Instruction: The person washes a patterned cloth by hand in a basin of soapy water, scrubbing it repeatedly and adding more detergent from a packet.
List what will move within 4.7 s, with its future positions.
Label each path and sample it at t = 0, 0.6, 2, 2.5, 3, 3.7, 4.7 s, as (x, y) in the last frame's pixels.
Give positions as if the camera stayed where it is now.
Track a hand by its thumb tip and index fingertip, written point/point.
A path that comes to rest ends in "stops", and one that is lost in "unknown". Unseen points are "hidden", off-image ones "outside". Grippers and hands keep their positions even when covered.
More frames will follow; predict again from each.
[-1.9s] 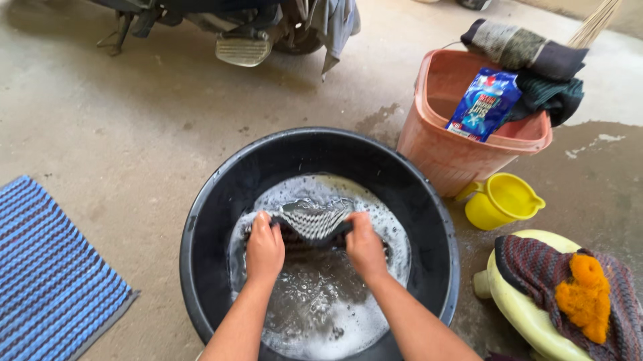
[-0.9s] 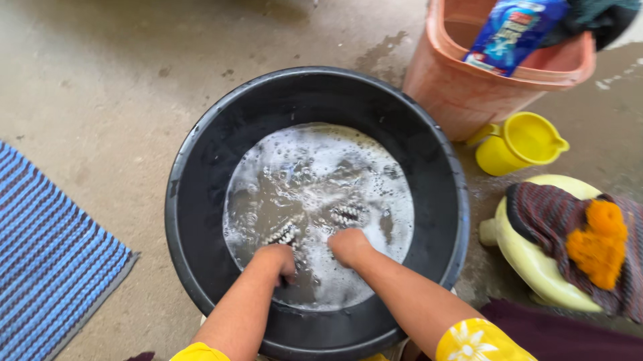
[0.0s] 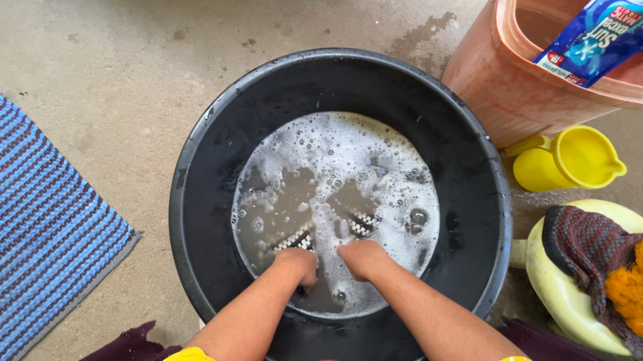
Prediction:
black-and-white patterned cloth: (316, 233) (325, 227) (334, 193) (334, 219) (334, 218) (335, 204) (352, 209)
left hand: (305, 291)/(302, 278) (305, 275)/(304, 268) (298, 177)/(295, 175) (293, 235)/(292, 230) (312, 186)/(302, 192) (302, 199)/(308, 179) (343, 186)/(338, 167)
right hand: (359, 262)/(349, 257) (354, 259)/(341, 251) (373, 189)/(363, 175) (371, 219)/(368, 217) (353, 188)/(359, 183) (353, 209)/(343, 197) (370, 175)/(378, 175)

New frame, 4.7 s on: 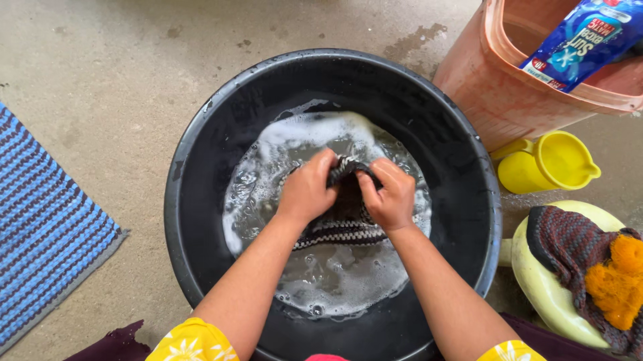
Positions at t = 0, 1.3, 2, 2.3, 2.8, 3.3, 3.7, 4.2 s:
black-and-white patterned cloth: (345, 206) (339, 196) (352, 107) (331, 158) (353, 167) (380, 135) (515, 22) (334, 198)
left hand: (336, 184)/(332, 165) (314, 156)/(302, 147) (315, 147)/(296, 124) (312, 150)/(295, 127) (319, 153)/(304, 131) (335, 141)/(308, 96) (370, 88)/(333, 6) (312, 137)/(275, 83)
right hand: (363, 172)/(370, 173) (354, 163)/(336, 148) (422, 59)/(388, 9) (357, 163)/(338, 153) (348, 204)/(346, 206) (398, 63)/(402, 48) outside (355, 195)/(343, 181)

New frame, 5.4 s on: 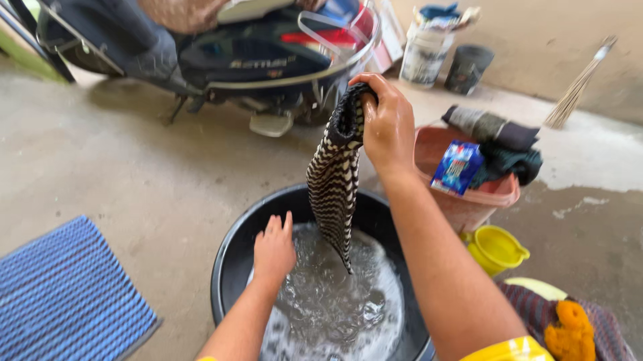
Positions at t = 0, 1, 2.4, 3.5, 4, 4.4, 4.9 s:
black-and-white patterned cloth: (336, 175) (315, 289) (331, 181) (346, 278) stops
blue Surf Excel detergent packet: (456, 167) (456, 167) (456, 167) (456, 167) (456, 167) (449, 154) (321, 237)
left hand: (289, 242)/(286, 212) (318, 301)/(320, 317) (281, 154)/(273, 143) (266, 211)/(265, 200) (268, 233)/(266, 213) (281, 244)/(275, 224) (314, 254)/(319, 253)
right hand: (366, 98)/(357, 83) (318, 288)/(320, 281) (406, 126)/(405, 119) (394, 210)/(392, 205) (464, 174)/(493, 161) (461, 159)/(469, 165) (327, 223)/(322, 223)

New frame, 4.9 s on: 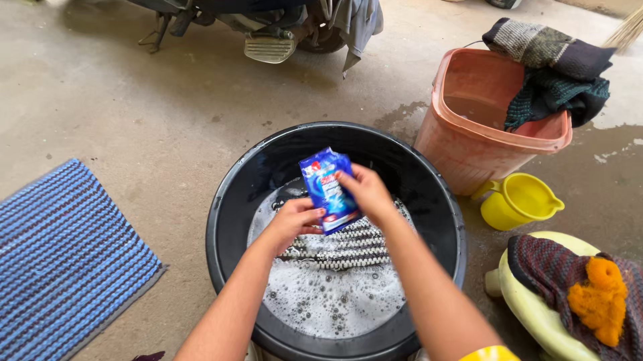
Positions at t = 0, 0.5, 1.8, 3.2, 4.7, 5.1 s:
blue Surf Excel detergent packet: (330, 191) (317, 221) (308, 250) (295, 254) (281, 244) (278, 240)
left hand: (322, 209)/(328, 207) (302, 213)/(302, 215) (309, 232)/(296, 233) (298, 248)/(301, 234) (279, 238)/(279, 222) (280, 232)/(283, 225)
right hand: (336, 175)/(331, 174) (310, 224)/(309, 218) (316, 226)/(309, 230) (302, 234)/(294, 232) (388, 253)/(390, 252) (316, 254)/(307, 250)

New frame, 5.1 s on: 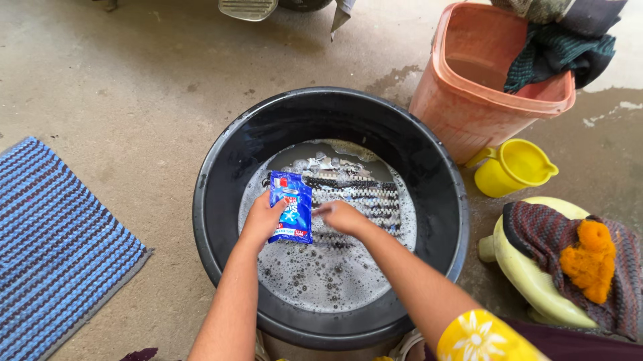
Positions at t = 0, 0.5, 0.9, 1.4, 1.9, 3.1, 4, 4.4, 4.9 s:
black-and-white patterned cloth: (347, 201) (347, 201) (347, 201) (347, 201) (347, 201) (347, 201) (347, 201) (327, 206) (337, 208)
blue Surf Excel detergent packet: (290, 208) (279, 210) (279, 223) (276, 226) (264, 203) (387, 104) (504, 53) stops
left hand: (287, 201)/(289, 194) (292, 218)/(287, 205) (290, 239)/(285, 217) (291, 241)/(285, 217) (278, 209)/(270, 199) (278, 189)/(274, 181) (272, 206)/(255, 200) (284, 205)/(274, 209) (290, 190)/(292, 198)
right hand: (323, 222)/(313, 219) (289, 221)/(284, 218) (285, 218)/(282, 220) (289, 214)/(285, 213) (314, 236)/(314, 212) (420, 113)/(414, 112) (517, 88)/(546, 78) (378, 187)/(407, 177) (382, 209)/(393, 214)

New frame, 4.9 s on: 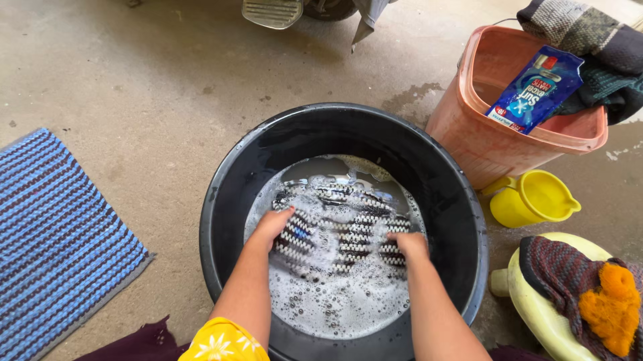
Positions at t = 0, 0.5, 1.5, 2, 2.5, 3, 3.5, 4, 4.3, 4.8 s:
black-and-white patterned cloth: (340, 231) (344, 210) (355, 220) (343, 213) (340, 213) (327, 206) (332, 208) (357, 230) (346, 203) (364, 231)
left hand: (293, 209)/(295, 216) (294, 177)/(308, 185) (362, 210)/(381, 217) (345, 198)/(371, 203) (326, 180)/(352, 181) (306, 172)/(328, 173) (327, 197)/(345, 200) (349, 196)/(373, 204) (320, 190)/(343, 196) (360, 203)/(382, 212)
right hand: (387, 238)/(397, 243) (394, 191)/(400, 195) (400, 182)/(387, 185) (371, 187)/(366, 189) (369, 189)/(361, 202) (349, 200)/(346, 202) (336, 203)/(340, 204) (387, 180)/(380, 186) (323, 213)/(325, 209) (394, 179)/(387, 178)

